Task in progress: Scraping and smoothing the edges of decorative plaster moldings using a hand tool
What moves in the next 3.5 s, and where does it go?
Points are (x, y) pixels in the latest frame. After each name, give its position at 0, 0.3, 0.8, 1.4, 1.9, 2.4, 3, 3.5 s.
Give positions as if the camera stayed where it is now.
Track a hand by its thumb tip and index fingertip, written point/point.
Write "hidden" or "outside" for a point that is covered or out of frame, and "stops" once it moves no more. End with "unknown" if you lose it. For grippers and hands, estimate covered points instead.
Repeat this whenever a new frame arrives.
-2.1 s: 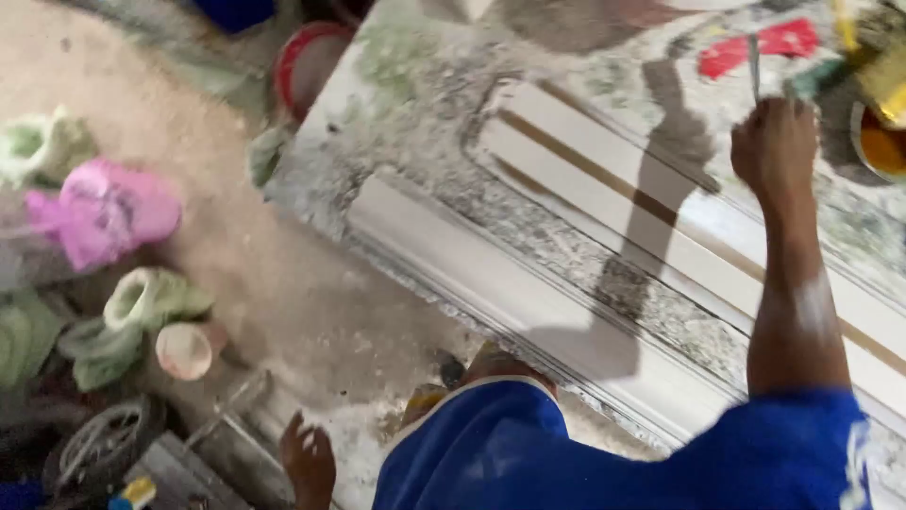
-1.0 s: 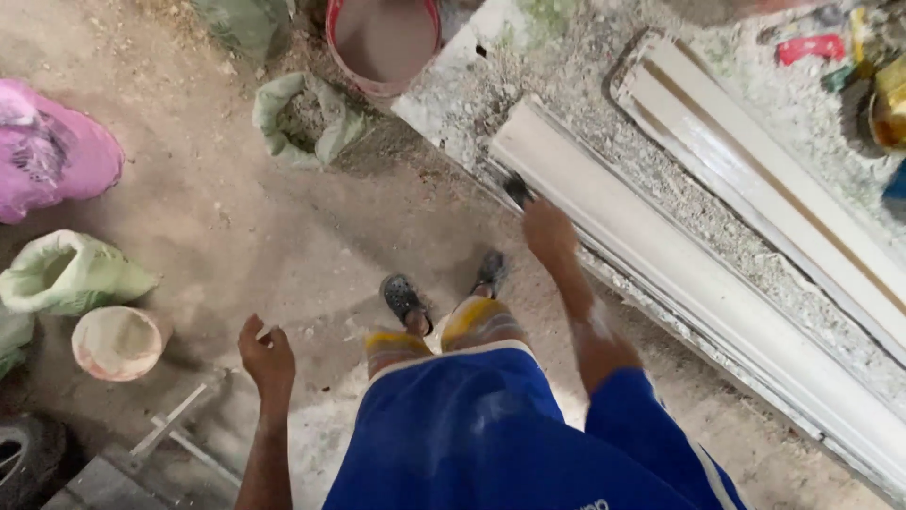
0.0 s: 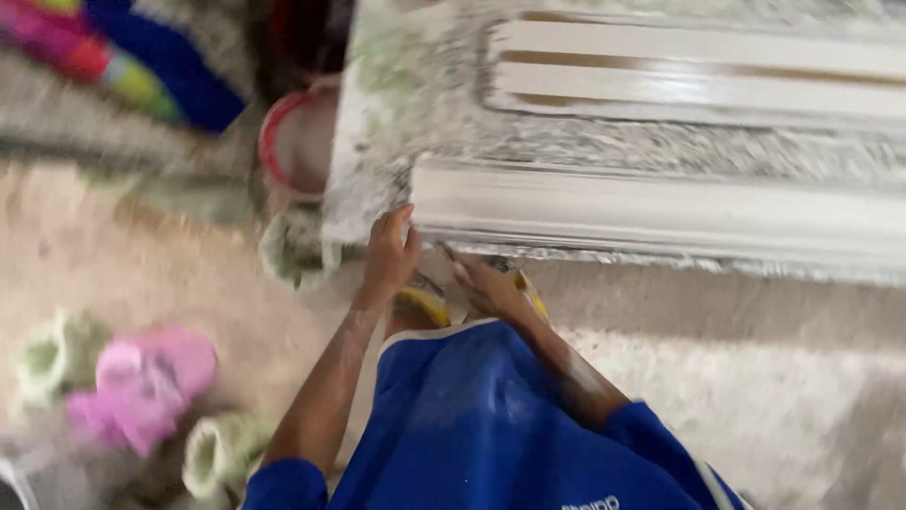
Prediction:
small metal hand scraper: (450, 256) (537, 287) (549, 255) (800, 269) (896, 271) outside outside outside
left hand: (414, 227)/(414, 205) (455, 221)/(466, 183) (447, 226)/(464, 188) (617, 232)/(630, 191) (620, 233)/(627, 189) (627, 229)/(630, 187) outside outside
right hand: (450, 266)/(447, 252) (537, 288)/(544, 273) (541, 255)/(542, 256) (776, 269)/(760, 266) (873, 272)/(850, 273) outside outside outside

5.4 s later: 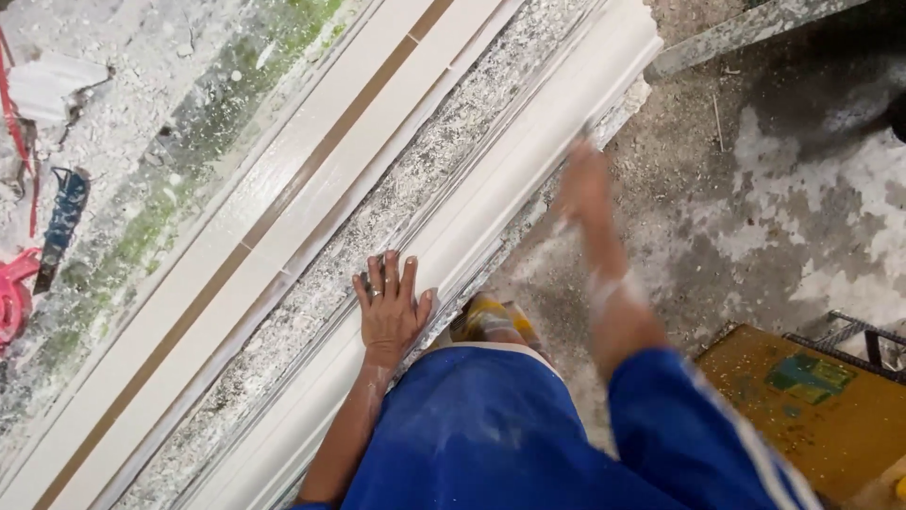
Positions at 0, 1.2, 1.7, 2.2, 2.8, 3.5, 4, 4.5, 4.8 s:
small metal hand scraper: (586, 137) (759, 35) (540, 190) (536, 196) (652, 92) (576, 165) (543, 211) (669, 114) (574, 194)
left hand: (428, 289)/(412, 256) (433, 284)/(417, 250) (472, 251)/(463, 215) (472, 252)/(459, 217) (473, 246)/(464, 211) (487, 236)/(478, 199) (482, 236)/(477, 202) (479, 237)/(477, 202) (474, 239)/(472, 200)
right hand: (571, 146)/(568, 152) (756, 41)/(735, 49) (527, 212)/(537, 195) (525, 206)/(539, 192) (658, 82)/(648, 102) (578, 157)/(568, 167) (546, 204)/(545, 200) (646, 156)/(651, 138) (590, 199)/(571, 185)

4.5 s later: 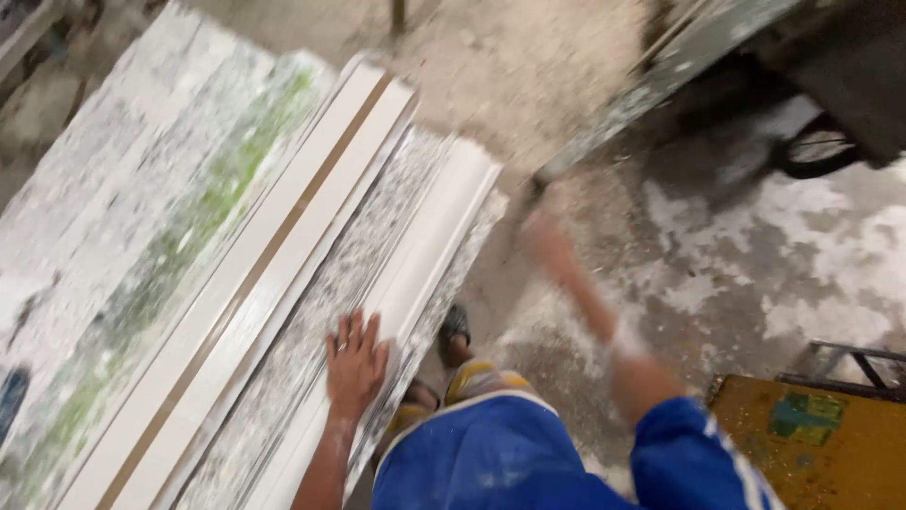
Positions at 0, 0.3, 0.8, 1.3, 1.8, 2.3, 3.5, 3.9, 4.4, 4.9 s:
small metal hand scraper: (537, 207) (461, 288) (474, 270) (534, 216) (490, 255) (479, 277) (522, 252) (546, 265) (446, 283) (461, 254)
right hand: (530, 242)/(530, 227) (472, 289)/(461, 281) (488, 273)/(489, 286) (525, 229)/(523, 225) (502, 269)/(499, 271) (491, 275)/(487, 275) (521, 268)/(519, 267) (538, 273)/(542, 253) (442, 299)/(453, 283) (457, 266)/(463, 256)

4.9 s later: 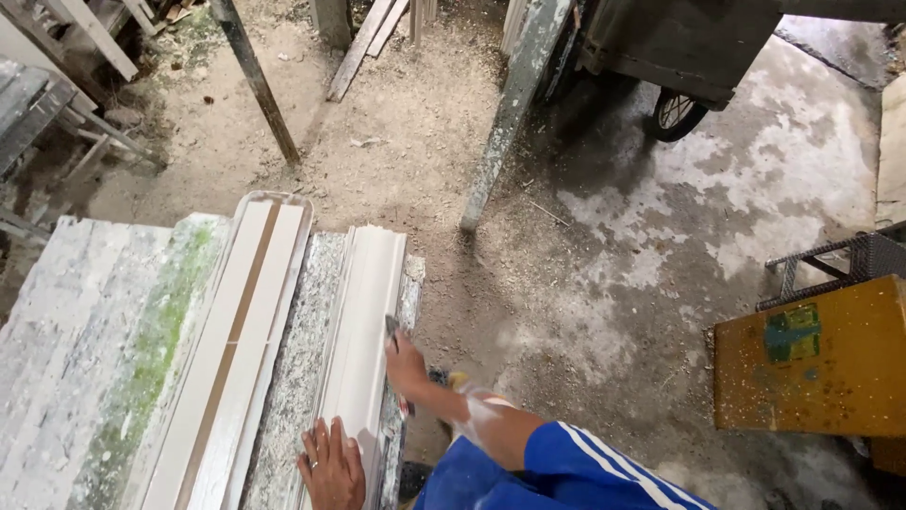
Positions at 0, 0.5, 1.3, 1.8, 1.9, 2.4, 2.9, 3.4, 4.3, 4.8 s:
small metal hand scraper: (392, 331) (425, 218) (422, 219) (420, 227) (420, 215) (384, 206) (377, 220) (324, 317) (366, 179) (333, 337)
left hand: (351, 443)/(335, 420) (354, 398)/(333, 380) (381, 251)/(356, 241) (382, 249)/(357, 238) (383, 248)/(358, 237) (384, 245)/(360, 234) (381, 243)/(357, 235) (353, 379)/(324, 413) (355, 372)/(321, 405) (360, 404)/(346, 458)
right hand: (391, 345)/(397, 332) (435, 240)/(437, 241) (420, 205)/(424, 227) (421, 212)/(427, 230) (419, 204)/(423, 224) (379, 199)/(388, 218) (373, 206)/(379, 221) (336, 307)/(337, 315) (378, 187)/(378, 182) (333, 335)/(332, 335)

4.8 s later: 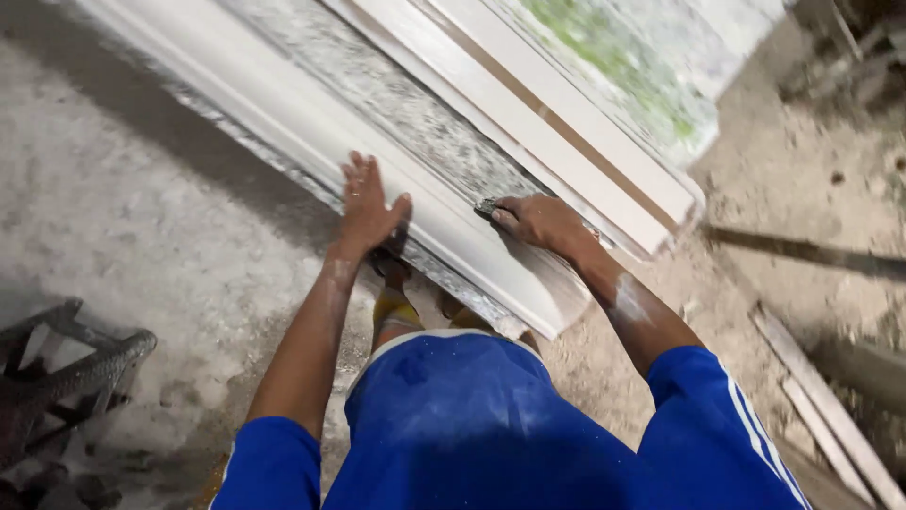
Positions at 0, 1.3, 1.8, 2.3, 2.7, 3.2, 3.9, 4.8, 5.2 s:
small metal hand scraper: (490, 210) outside outside outside outside outside outside outside outside
left hand: (409, 199)/(369, 159) outside/(14, 152) outside outside outside outside outside outside outside
right hand: (491, 213)/(494, 207) outside outside outside outside outside outside outside outside

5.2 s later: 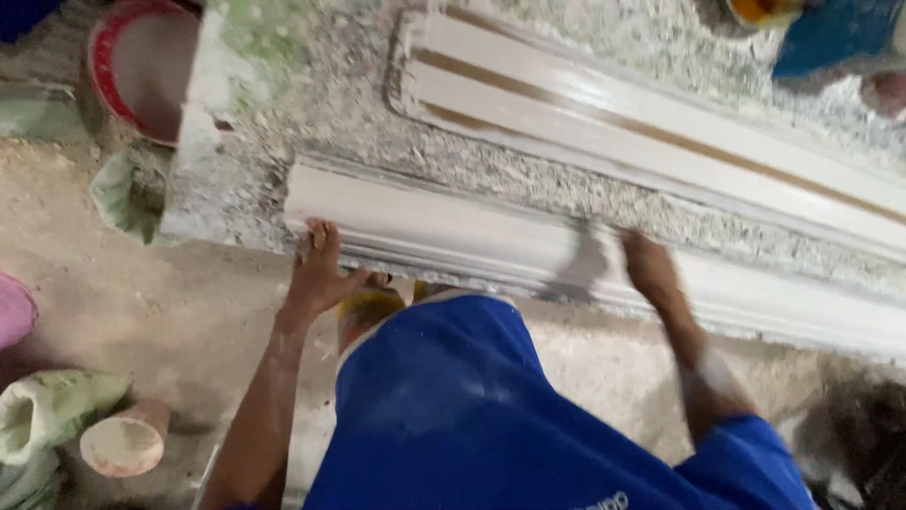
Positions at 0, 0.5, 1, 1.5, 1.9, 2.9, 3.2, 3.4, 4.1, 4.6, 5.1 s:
small metal hand scraper: (612, 231) (666, 250) (550, 224) (580, 218) (448, 194) (273, 216) (360, 268) (329, 260) (348, 265) (161, 198) (161, 155)
left hand: (373, 270)/(331, 225) (371, 270)/(328, 223) (377, 269)/(329, 225) (368, 265)/(324, 225) (371, 264)/(328, 224) (309, 379)/(289, 368) (316, 435)/(303, 432) (321, 427)/(310, 424) (304, 428)/(295, 426) (222, 415)/(216, 413) (179, 403)/(175, 402)
right hand: (617, 239)/(620, 239) (680, 265)/(678, 257) (568, 255)/(563, 231) (594, 234)/(593, 219) (458, 217)/(458, 200) (286, 223)/(291, 209) (361, 276)/(369, 256) (328, 275)/(347, 254) (344, 273)/(355, 255) (173, 205)/(207, 204) (163, 170)/(199, 173)

